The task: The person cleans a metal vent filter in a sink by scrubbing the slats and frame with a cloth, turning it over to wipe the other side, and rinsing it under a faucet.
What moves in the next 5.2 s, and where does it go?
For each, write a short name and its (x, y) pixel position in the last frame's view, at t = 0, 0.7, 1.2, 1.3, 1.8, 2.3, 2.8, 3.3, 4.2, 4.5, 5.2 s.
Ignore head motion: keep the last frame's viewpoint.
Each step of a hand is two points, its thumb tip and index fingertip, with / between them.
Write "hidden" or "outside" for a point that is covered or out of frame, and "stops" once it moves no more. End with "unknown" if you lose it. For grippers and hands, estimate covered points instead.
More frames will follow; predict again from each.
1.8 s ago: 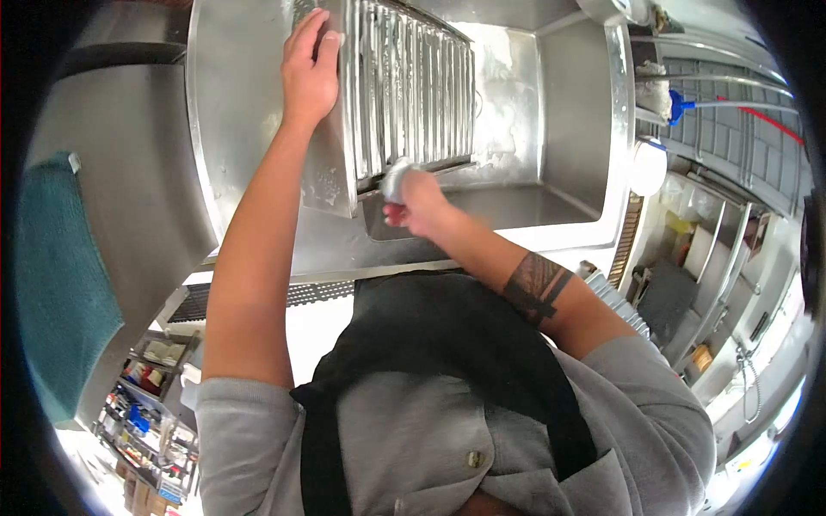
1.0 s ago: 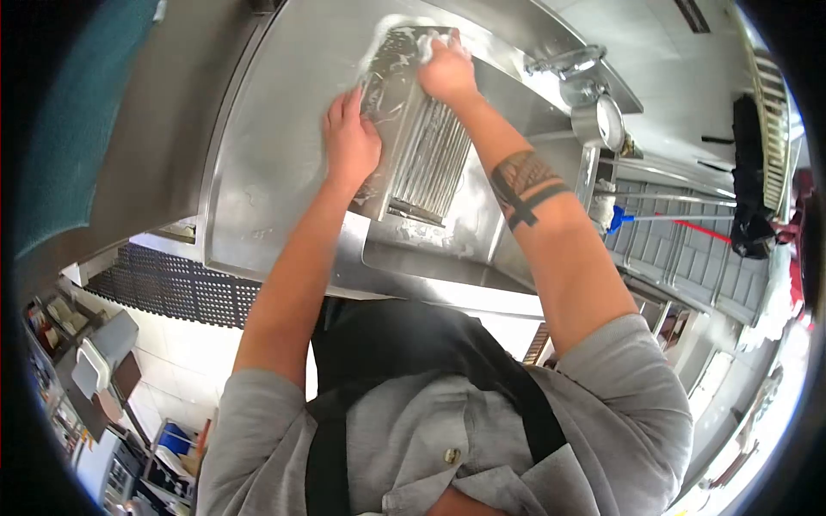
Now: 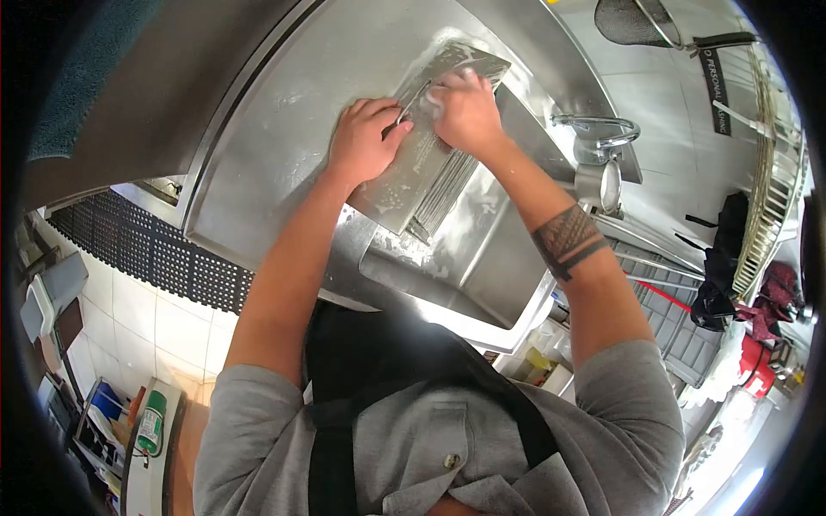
slatted metal vent filter: (430, 155) (445, 150) (453, 152) (450, 158) (450, 154) (450, 166) (443, 153) (440, 162) (443, 160) (442, 160) (433, 160)
soapy white cloth: (445, 93) (381, 222) (507, 57) (507, 69) (510, 61) (508, 117) (485, 147) (443, 230) (384, 228) (421, 232) (446, 226)
left hand: (406, 125)/(402, 113) (419, 107)/(413, 96) (409, 103)/(416, 94) (408, 104)/(415, 94) (407, 103)/(417, 97) (404, 118)/(415, 117) (400, 116)/(410, 118) (397, 115)/(407, 116) (393, 111)/(402, 110) (394, 110)/(404, 111) (387, 109)/(395, 110)
right hand: (446, 105)/(438, 89) (391, 233)/(380, 218) (496, 63)/(512, 55) (486, 78)/(504, 68) (479, 69)/(480, 63) (501, 118)/(515, 105) (485, 147)/(488, 145) (442, 227)/(442, 229) (391, 232)/(391, 229) (418, 233)/(416, 232) (443, 224)/(443, 220)

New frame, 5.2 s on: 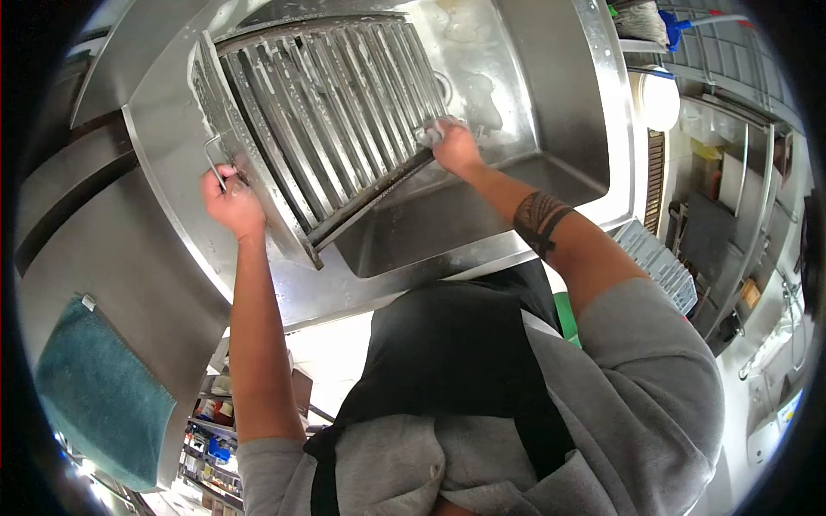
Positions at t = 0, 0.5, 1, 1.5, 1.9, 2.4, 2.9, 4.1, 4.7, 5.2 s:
slatted metal vent filter: (320, 126) (322, 129) (322, 129) (321, 129) (318, 125) (318, 124) (319, 114) (313, 115) (308, 113) (295, 119)
soapy white cloth: (434, 132) (409, 139) (412, 146) (400, 166) (391, 171) (298, 85) (293, 53) (423, 98) (433, 117) (286, 56)
right hand: (427, 135)/(426, 128) (420, 150)/(408, 132) (425, 164)/(400, 143) (413, 174)/(390, 157) (392, 168)/(379, 144) (305, 113)/(295, 68) (303, 81)/(289, 44) (414, 98)/(418, 89) (425, 116)/(434, 110) (277, 70)/(283, 58)

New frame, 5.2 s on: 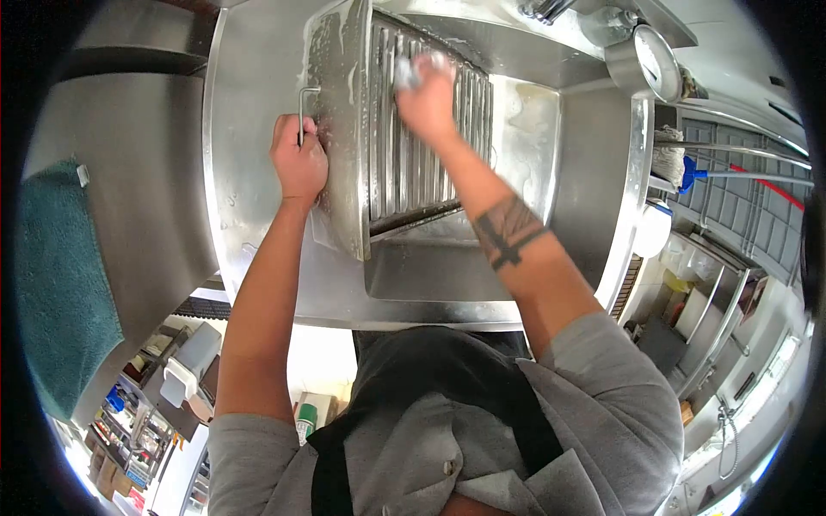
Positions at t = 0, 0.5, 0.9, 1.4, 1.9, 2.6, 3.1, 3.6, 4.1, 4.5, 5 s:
soapy white cloth: (414, 71) (406, 160) (424, 55) (389, 164) (396, 202) (394, 174) (402, 176) (463, 113) (462, 189) (466, 122) (481, 70)
right hand: (401, 77)/(410, 71) (403, 156)/(402, 149) (424, 45)/(434, 47) (386, 151)/(403, 144) (393, 193)/(400, 180) (378, 178)/(372, 161) (383, 189)/(375, 168) (454, 129)/(444, 106) (459, 196)/(447, 179) (456, 150)/(447, 121) (472, 97)/(468, 80)

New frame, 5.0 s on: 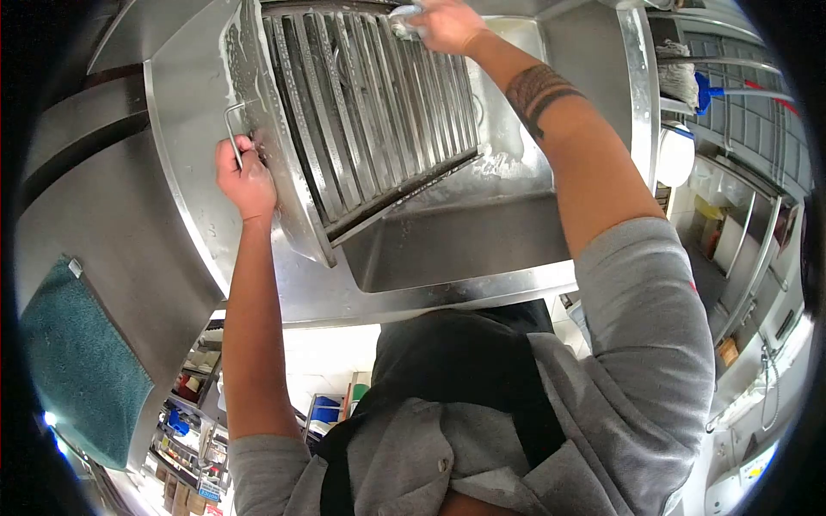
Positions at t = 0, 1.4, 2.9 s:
slatted metal vent filter: (348, 119) (339, 105) (492, 95)
soapy white cloth: (407, 19) hidden outside
left hand: (248, 153)/(250, 147) (243, 152)/(241, 150) (471, 63)/(440, 57)
right hand: (424, 50)/(413, 33) outside outside

